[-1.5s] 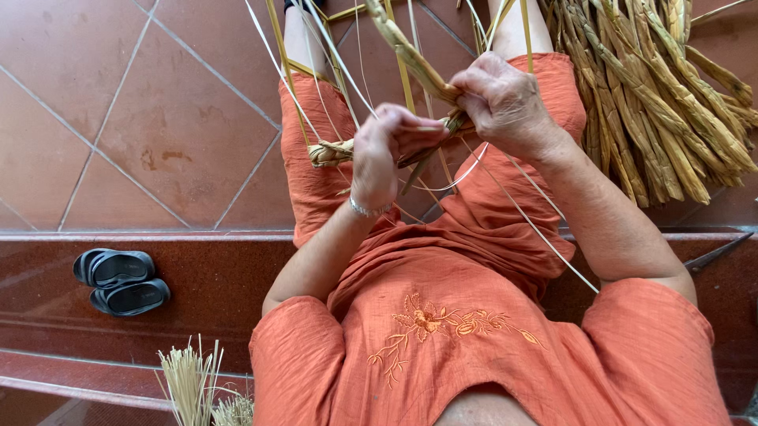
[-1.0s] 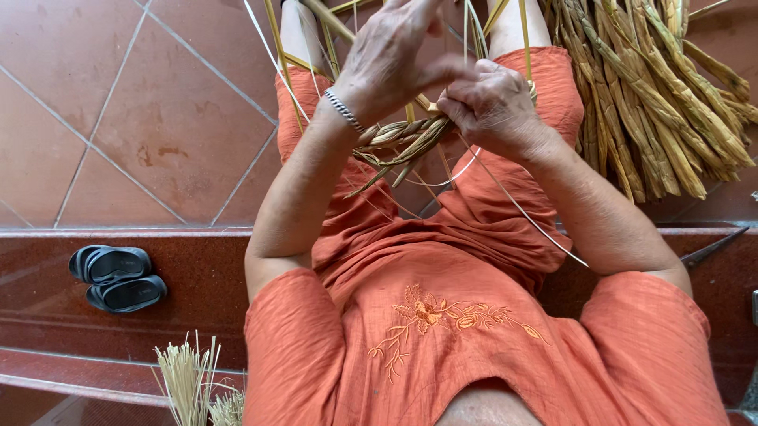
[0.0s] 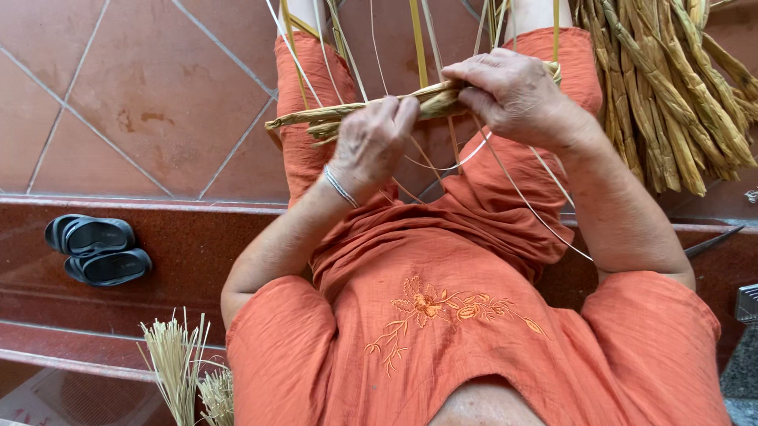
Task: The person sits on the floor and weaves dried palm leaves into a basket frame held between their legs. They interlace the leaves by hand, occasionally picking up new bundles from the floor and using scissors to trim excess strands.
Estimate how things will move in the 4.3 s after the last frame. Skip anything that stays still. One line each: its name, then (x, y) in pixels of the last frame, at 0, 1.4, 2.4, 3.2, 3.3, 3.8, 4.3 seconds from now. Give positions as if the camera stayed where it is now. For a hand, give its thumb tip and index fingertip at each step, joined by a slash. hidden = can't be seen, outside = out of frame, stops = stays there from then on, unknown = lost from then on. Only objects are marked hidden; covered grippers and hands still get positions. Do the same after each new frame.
yellow basket frame with braided weave: (424, 77) (430, 68) (424, 64) outside outside outside outside
long dried palm leaf strand: (326, 115) (303, 150) (290, 140) outside outside outside outside
left hand: (404, 114)/(407, 103) (418, 89)/(409, 77) (386, 110)/(384, 103) (399, 73)/(395, 58) (417, 109)/(418, 97) (419, 33)/(410, 38) (385, 45)/(380, 35)
right hand: (459, 97)/(453, 77) (442, 81)/(451, 78) (438, 105)/(433, 73) (462, 60)/(462, 31) (444, 61)/(452, 27) (419, 77)/(424, 76) (429, 64)/(435, 52)

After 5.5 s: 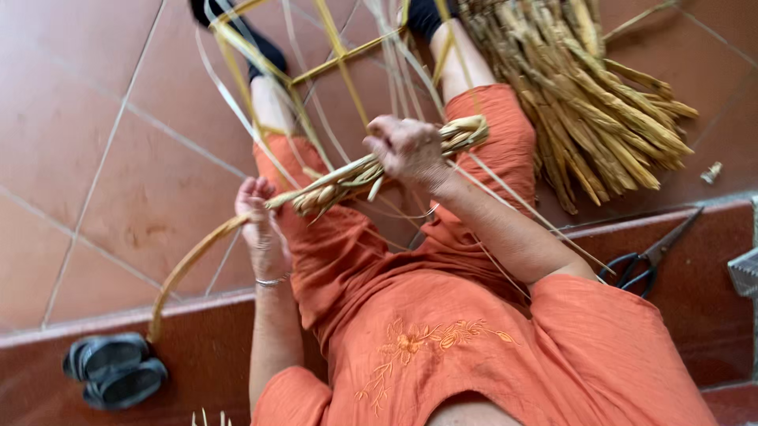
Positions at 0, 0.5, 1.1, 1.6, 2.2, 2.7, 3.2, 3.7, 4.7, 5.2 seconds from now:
yellow basket frame with braided weave: (355, 112) (392, 56) (461, 84) (455, 83) (484, 108) (501, 115) (487, 113) (489, 111) (508, 100) (519, 69)
long dried palm leaf strand: (243, 219) (296, 135) (328, 83) (335, 87) (385, 100) (404, 96) (318, 145) (343, 117) (429, 187) (425, 187)
left hand: (250, 202)/(253, 179) (297, 125)/(281, 108) (339, 81)/(347, 74) (312, 77)/(326, 76) (425, 139)/(429, 120) (453, 172)/(461, 156) (410, 138)/(405, 135) (441, 119)/(425, 125) (436, 138)/(433, 130) (443, 137)/(446, 130)
right hand: (366, 138)/(376, 131) (402, 119)/(410, 116) (467, 114)/(471, 104) (457, 107)/(450, 91) (475, 143)/(476, 135) (475, 136)/(484, 126) (469, 144)/(468, 129) (474, 137)/(473, 121) (452, 117)/(461, 114) (633, 141)/(641, 140)

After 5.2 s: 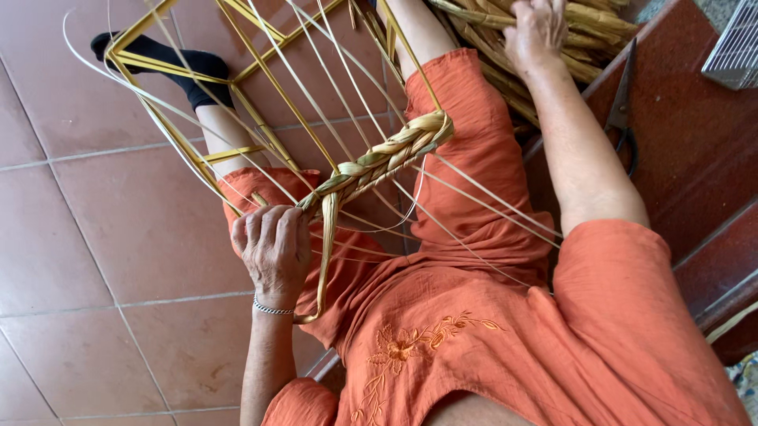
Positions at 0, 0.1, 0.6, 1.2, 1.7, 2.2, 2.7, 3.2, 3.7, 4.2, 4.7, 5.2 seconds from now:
yellow basket frame with braided weave: (302, 118) (301, 115) (307, 161) (312, 162) (296, 196) (317, 181) (306, 180) (320, 165) (319, 172) (325, 163) (329, 163) (323, 168)
long dried palm leaf strand: (327, 254) (327, 254) (327, 254) (327, 254) (327, 254) (327, 254) (327, 254) (327, 254) (246, 264) (246, 218) (221, 289) (219, 259)
thick dried palm leaf strand: (474, 17) (477, 14) (468, 47) (509, 29) (318, 138) (263, 235) (234, 273) (234, 244) (246, 249) (259, 254) (273, 259) (321, 261)
left hand: (302, 212)/(297, 207) (302, 213)/(297, 207) (353, 219)/(354, 207) (360, 226)/(361, 215) (419, 301)/(422, 303) (270, 248)/(243, 237) (293, 218)/(279, 206) (317, 200)/(305, 201) (259, 232)/(257, 221) (292, 165)/(283, 174) (299, 242)/(301, 235) (295, 236)/(283, 220)
right hand: (512, 18)/(517, 13) (520, 26)/(524, 22) (497, 7)/(504, 1) (550, 62)/(555, 79) (363, 254)/(352, 238) (317, 193)/(314, 178) (317, 206)/(317, 204) (312, 179)/(321, 175) (301, 203)/(294, 199) (304, 197)/(294, 194) (297, 197)/(295, 197) (285, 206)/(297, 201)

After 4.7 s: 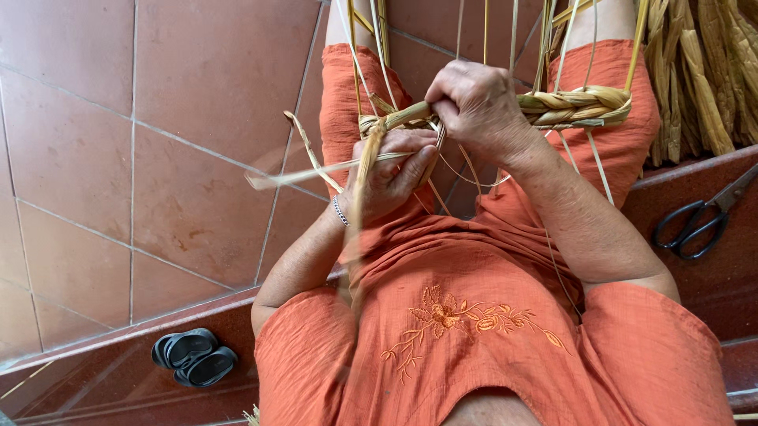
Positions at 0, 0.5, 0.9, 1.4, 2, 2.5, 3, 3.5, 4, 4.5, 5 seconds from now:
yellow basket frame with braided weave: (491, 80) (485, 82) (491, 84) (486, 88) (486, 79) (485, 80) (486, 84) (481, 88) stops
long dried palm leaf strand: (310, 148) (314, 118) (301, 95) (300, 100) (273, 103) (321, 129) (371, 156) (360, 154) (342, 60) (318, 67) (264, 143)
thick dried palm leaf strand: (371, 148) (417, 175) (429, 169) (322, 190) (339, 59) (334, 96) (289, 138) (355, 127) (318, 149) (281, 171) (348, 178)
left hand: (427, 141)/(429, 136) (407, 137)/(412, 113) (424, 151)/(422, 127) (397, 161)/(397, 144) (386, 96)/(381, 92) (363, 127)/(390, 130) (370, 118)/(359, 109) (355, 158)/(350, 154) (371, 95)/(356, 101) (371, 129)/(371, 129) (355, 113)/(345, 115)
right hand: (434, 99)/(433, 97) (418, 101)/(431, 103) (422, 97)/(433, 100) (409, 97)/(403, 76) (418, 104)/(413, 98) (409, 104)/(405, 92) (392, 104)/(401, 107) (380, 91)/(385, 78) (384, 107)/(376, 98) (380, 104)/(373, 95) (372, 94)/(379, 100)

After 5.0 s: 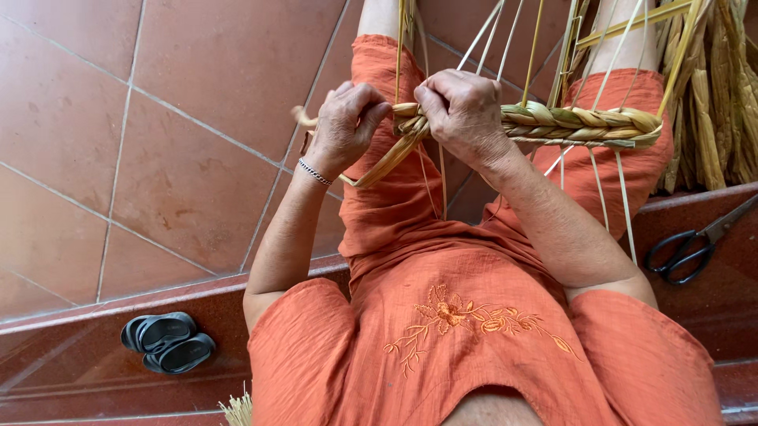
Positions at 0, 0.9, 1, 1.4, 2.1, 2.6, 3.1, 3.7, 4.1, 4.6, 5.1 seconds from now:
yellow basket frame with braided weave: (525, 92) (533, 88) (535, 89) (526, 90) (514, 97) (515, 86) (532, 89) (515, 77) (506, 65) (566, 25) (583, 117)
long dried palm leaf strand: (306, 121) (334, 40) (330, 53) (375, 130) (384, 130) (384, 130) hidden hidden hidden hidden hidden
thick dried palm leaf strand: (379, 168) (349, 22) (394, 20) (404, 30) (326, 64) (297, 108) (326, 86) (337, 85) (335, 117) (361, 152) (395, 160)
left hand: (392, 103)/(381, 103) (387, 78)/(385, 67) (394, 71)/(385, 53) (389, 65)/(393, 37) (300, 88)/(304, 88) (234, 82)/(261, 70) (390, 93)/(393, 86) (385, 81)/(388, 81) (385, 109)/(384, 101) (402, 123)/(397, 132) (414, 155)/(415, 144)
right hand: (418, 85)/(422, 93) (408, 89)/(412, 86) (416, 84)/(419, 72) (392, 100)/(407, 99) (701, 117)/(700, 109) (644, 107)/(628, 118) (662, 119)/(641, 112) (661, 66)/(637, 64) (657, 58)/(637, 64) (670, 85)/(646, 73) (694, 161)/(727, 157)

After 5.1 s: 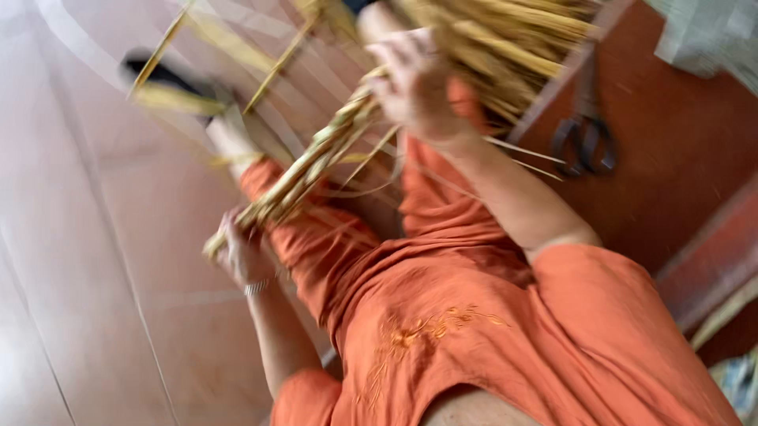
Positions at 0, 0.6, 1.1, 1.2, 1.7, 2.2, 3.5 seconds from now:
yellow basket frame with braided weave: (284, 118) (301, 145) (243, 147) (242, 147) (256, 109) (256, 106) (233, 151)
long dried palm leaf strand: hidden (284, 260) (234, 235) (232, 234) (238, 213) (238, 209) (229, 231)
thick dried palm leaf strand: (223, 239) (227, 269) (202, 223) (200, 222) (202, 198) (202, 197) (194, 217)
left hand: (236, 225)/(230, 218) (248, 279)/(240, 273) outside outside outside outside outside
right hand: (364, 80)/(371, 61) (249, 205)/(250, 209) (200, 176)/(202, 176) (193, 180)/(196, 180) (209, 151)/(210, 153) (211, 149)/(212, 151) (193, 176)/(176, 174)

